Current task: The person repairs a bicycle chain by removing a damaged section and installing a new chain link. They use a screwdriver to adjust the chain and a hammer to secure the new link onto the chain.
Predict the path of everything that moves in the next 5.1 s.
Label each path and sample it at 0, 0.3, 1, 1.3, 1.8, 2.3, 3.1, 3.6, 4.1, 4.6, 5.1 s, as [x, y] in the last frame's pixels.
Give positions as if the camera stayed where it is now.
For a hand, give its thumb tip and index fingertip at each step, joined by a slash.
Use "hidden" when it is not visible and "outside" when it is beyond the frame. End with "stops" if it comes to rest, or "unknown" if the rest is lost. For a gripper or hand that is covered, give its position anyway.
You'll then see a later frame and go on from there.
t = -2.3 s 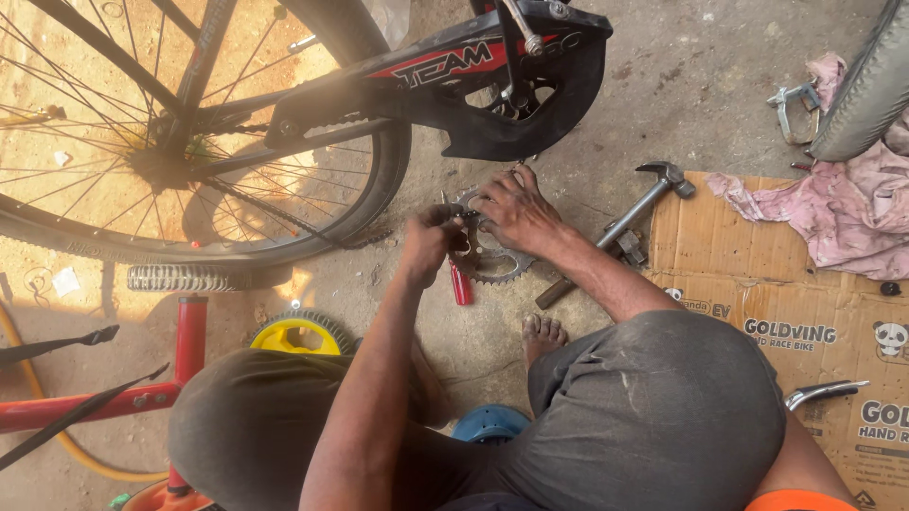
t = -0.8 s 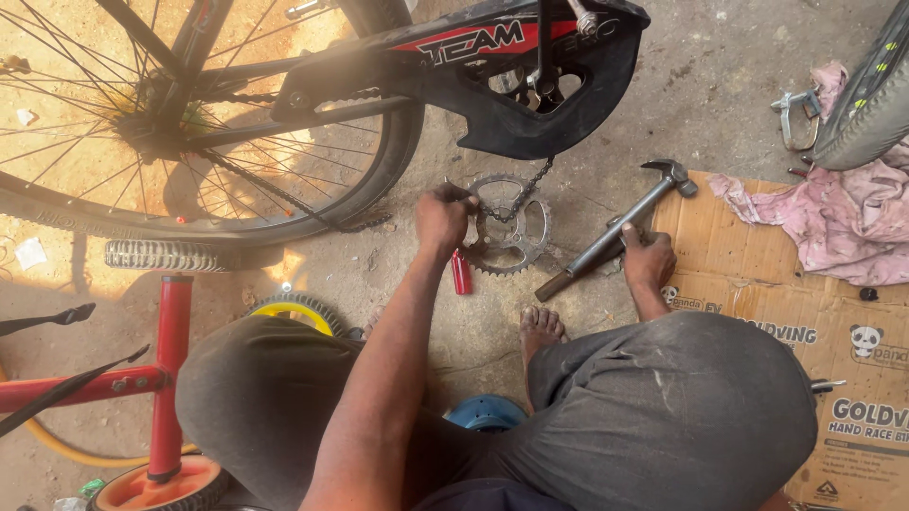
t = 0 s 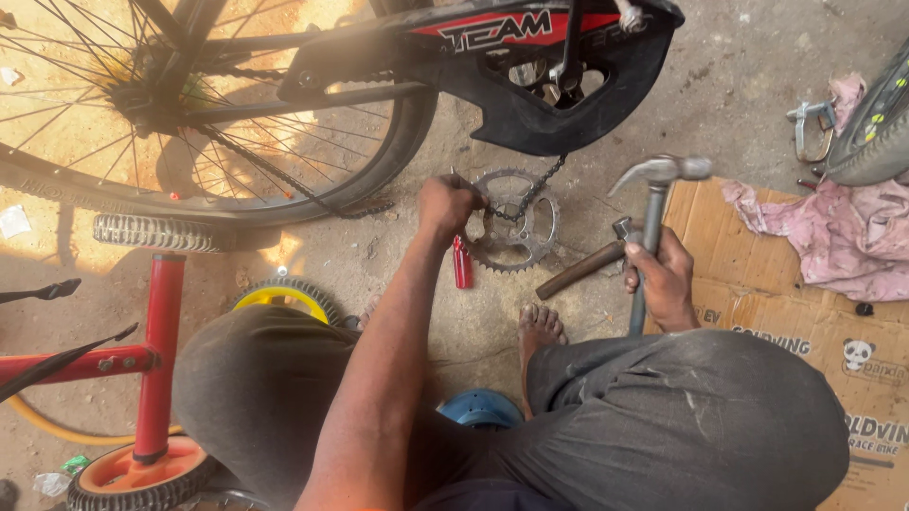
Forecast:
steel claw hammer: [653, 220] [552, 248] [539, 225] [582, 213] [620, 235] stops
silver chainring with crank: [510, 220] [510, 220] [510, 220] [510, 220] [510, 220] [510, 220] [544, 238] [544, 238] [540, 241] [543, 242] [550, 239]
bicycle chain: [535, 189] [538, 185] [543, 171] [515, 189] [541, 191] [537, 181] [460, 160] [463, 159] [490, 161] stops
left hand: [483, 201]/[476, 198] [485, 198]/[478, 195] [485, 221]/[476, 215] [489, 227]/[474, 225] [537, 249]/[527, 249] [513, 236]/[504, 234] [506, 274]/[507, 268] [455, 171]/[450, 190] [519, 231]/[518, 193] [527, 206]/[527, 197] [526, 210]/[519, 197]
right hand: [629, 256]/[629, 237] [561, 258]/[556, 234] [528, 245]/[542, 230] [564, 231]/[577, 219] [555, 232]/[558, 236] [520, 225]/[529, 227] [460, 204]/[458, 194] [463, 231]/[465, 221] [548, 231]/[538, 221] [547, 228]/[554, 218] [553, 235]/[558, 233]

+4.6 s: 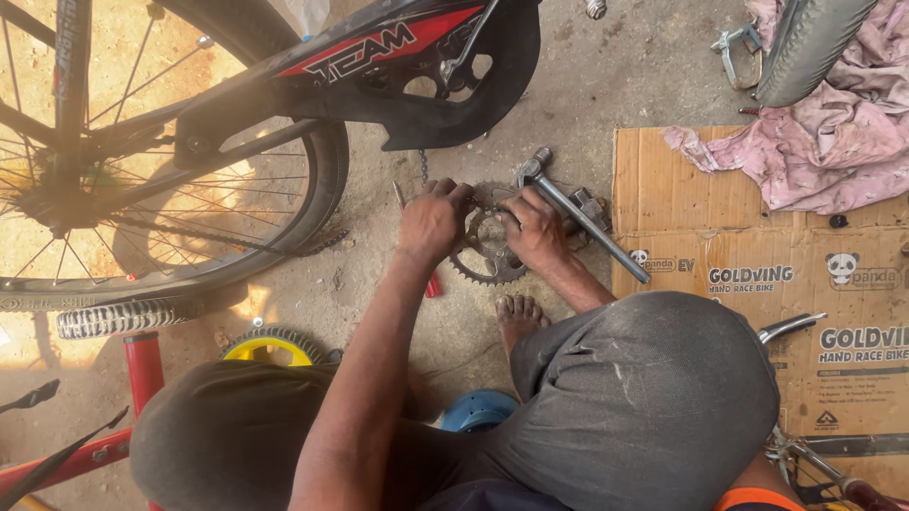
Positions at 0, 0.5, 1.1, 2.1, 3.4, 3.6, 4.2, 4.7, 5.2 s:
steel claw hammer: [575, 210] [575, 210] [566, 201] [550, 229] [553, 229] [553, 229] [549, 230] [551, 220] [562, 225]
right hand: [498, 218]/[502, 207] [505, 224]/[509, 221] [563, 213]/[569, 194] [560, 246]/[542, 206] [552, 246]/[543, 205] [551, 247]/[542, 206] [554, 250]/[545, 212] [556, 242]/[545, 202] [550, 245]/[550, 205]

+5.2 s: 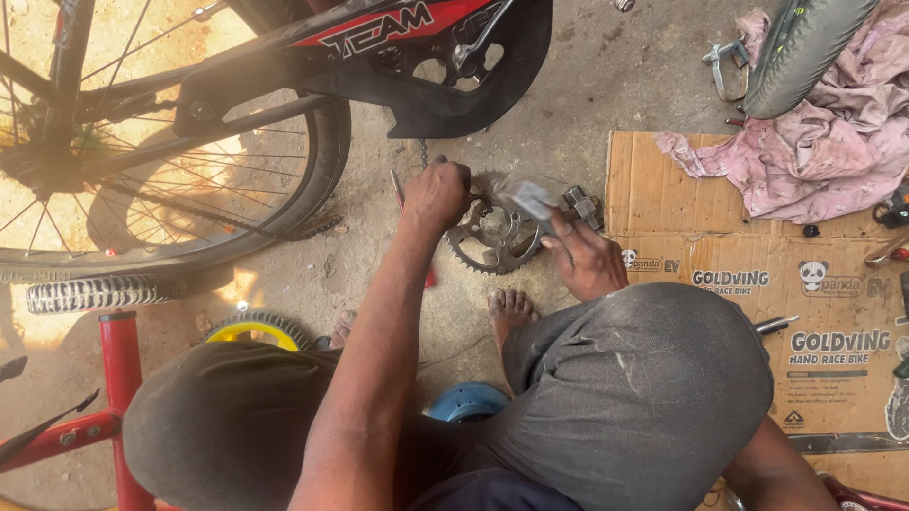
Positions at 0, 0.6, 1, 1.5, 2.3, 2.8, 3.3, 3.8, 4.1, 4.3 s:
steel claw hammer: [557, 221] [545, 225] [549, 219] [572, 212] [607, 202] stops
bicycle chain: [425, 156] [423, 156] [424, 155] [424, 156] [420, 153] [421, 154] [420, 156] [418, 156] [424, 179] [424, 179]
left hand: [462, 191]/[465, 188] [463, 190]/[465, 188] [461, 191]/[465, 187] [463, 195]/[462, 188] [455, 189]/[457, 186] [455, 188]/[457, 184] [452, 191]/[456, 185] [460, 198]/[462, 186] [543, 199]/[543, 179] [611, 216]/[615, 197]
right hand: [545, 240]/[547, 201] [545, 240]/[540, 201] [545, 239]/[544, 200] [560, 227]/[561, 194] [494, 211]/[483, 195] [495, 214]/[479, 197] [512, 197]/[508, 188] [558, 203]/[560, 194] [638, 223]/[644, 215] [680, 249]/[686, 242]

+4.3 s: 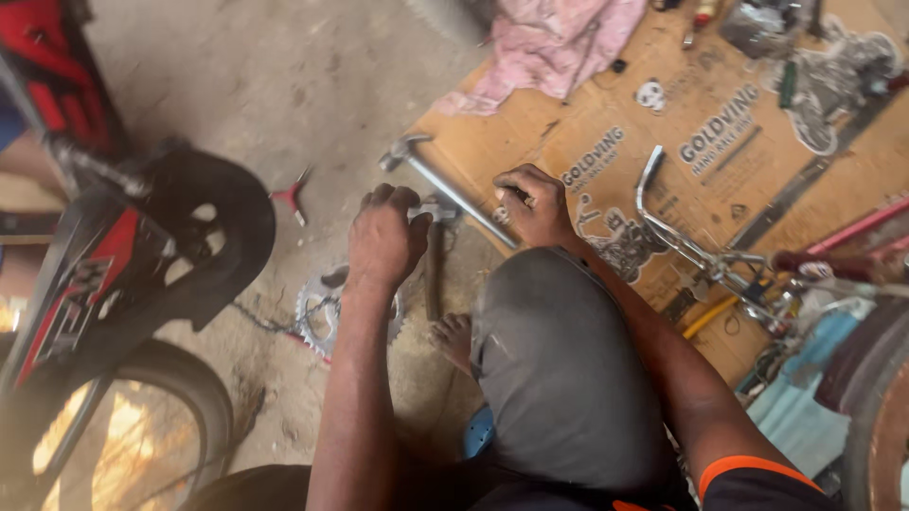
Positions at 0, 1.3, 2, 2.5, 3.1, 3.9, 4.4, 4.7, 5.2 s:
plastic tub of small metal parts: [764, 24] [771, 21] [665, 67] [585, 125] [583, 125] stops
left hand: [423, 222]/[413, 206] [399, 246]/[394, 242] [432, 237]/[430, 237] [469, 225]/[463, 221] [467, 240]/[459, 236] [469, 244]/[460, 239] [483, 247]/[476, 245] [501, 177]/[494, 168] [545, 154]/[533, 144]
right hand: [504, 191]/[503, 181] [701, 64]/[719, 30] [600, 107]/[608, 102] [528, 198]/[534, 192] [596, 154]/[596, 146] [588, 157]/[588, 150] [551, 179]/[547, 149] [570, 136]/[574, 114] [568, 144]/[564, 93]

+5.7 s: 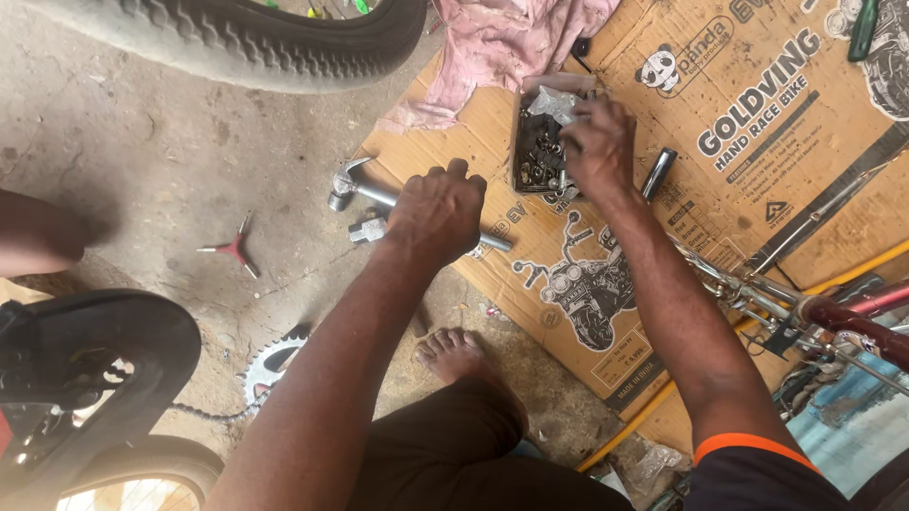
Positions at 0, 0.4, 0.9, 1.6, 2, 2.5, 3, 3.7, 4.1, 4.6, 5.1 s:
bicycle chain: [212, 416] [212, 416] [212, 416] [212, 416] [212, 416] [212, 416] [185, 407] [211, 383] [206, 387] [209, 384] [215, 377]
plastic tub of small metal parts: [552, 136] [552, 136] [552, 136] [554, 135] [559, 133] [557, 133] [564, 119] stops
left hand: [467, 203]/[461, 204] [494, 218]/[481, 211] [502, 222]/[482, 209] [488, 212]/[473, 206] [506, 224]/[488, 196] [457, 168]/[451, 148] [251, 376]/[249, 368] [279, 375]/[271, 364] [269, 378]/[268, 372] [269, 370]/[270, 363] [272, 363]/[274, 357]
right hand: [553, 139]/[557, 125] [557, 124]/[576, 100] [553, 161]/[565, 151] [570, 143]/[575, 136] [554, 164]/[553, 146] [561, 155]/[563, 137] [355, 318]/[347, 314] [299, 332]/[292, 331] [295, 327]/[289, 329] [315, 329]/[314, 320] [310, 329]/[305, 317]

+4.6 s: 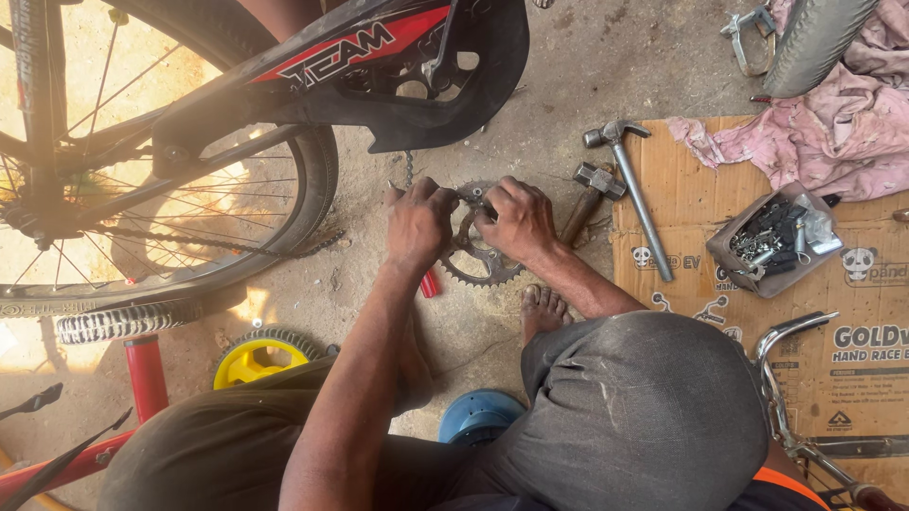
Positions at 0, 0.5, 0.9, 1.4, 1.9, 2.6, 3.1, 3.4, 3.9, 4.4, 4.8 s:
wooden-handled club hammer: [587, 206] [587, 206] [584, 209] [600, 207] [531, 204] [516, 196] [585, 198] [592, 218] stops
bicycle chain: [409, 169] [411, 169] [411, 167] [413, 165] [412, 166] [414, 167] [415, 167] [415, 171] [424, 170] stops
left hand: [452, 202]/[454, 199] [453, 201]/[455, 198] [447, 202]/[456, 195] [448, 202]/[458, 192] [448, 203]/[458, 190] [449, 201]/[459, 185] [457, 199]/[459, 188] [462, 201]/[461, 190] [487, 213]/[471, 189] [483, 200]/[480, 193] [477, 200]/[475, 195]
right hand: [482, 209]/[492, 202] [487, 205]/[495, 194] [567, 224]/[580, 225] [585, 228]/[588, 219] [529, 234]/[533, 183] [520, 226]/[525, 173] [576, 209]/[588, 182] [498, 206]/[493, 194] [514, 254]/[511, 250] [346, 282]/[341, 276] [341, 279]/[342, 278]

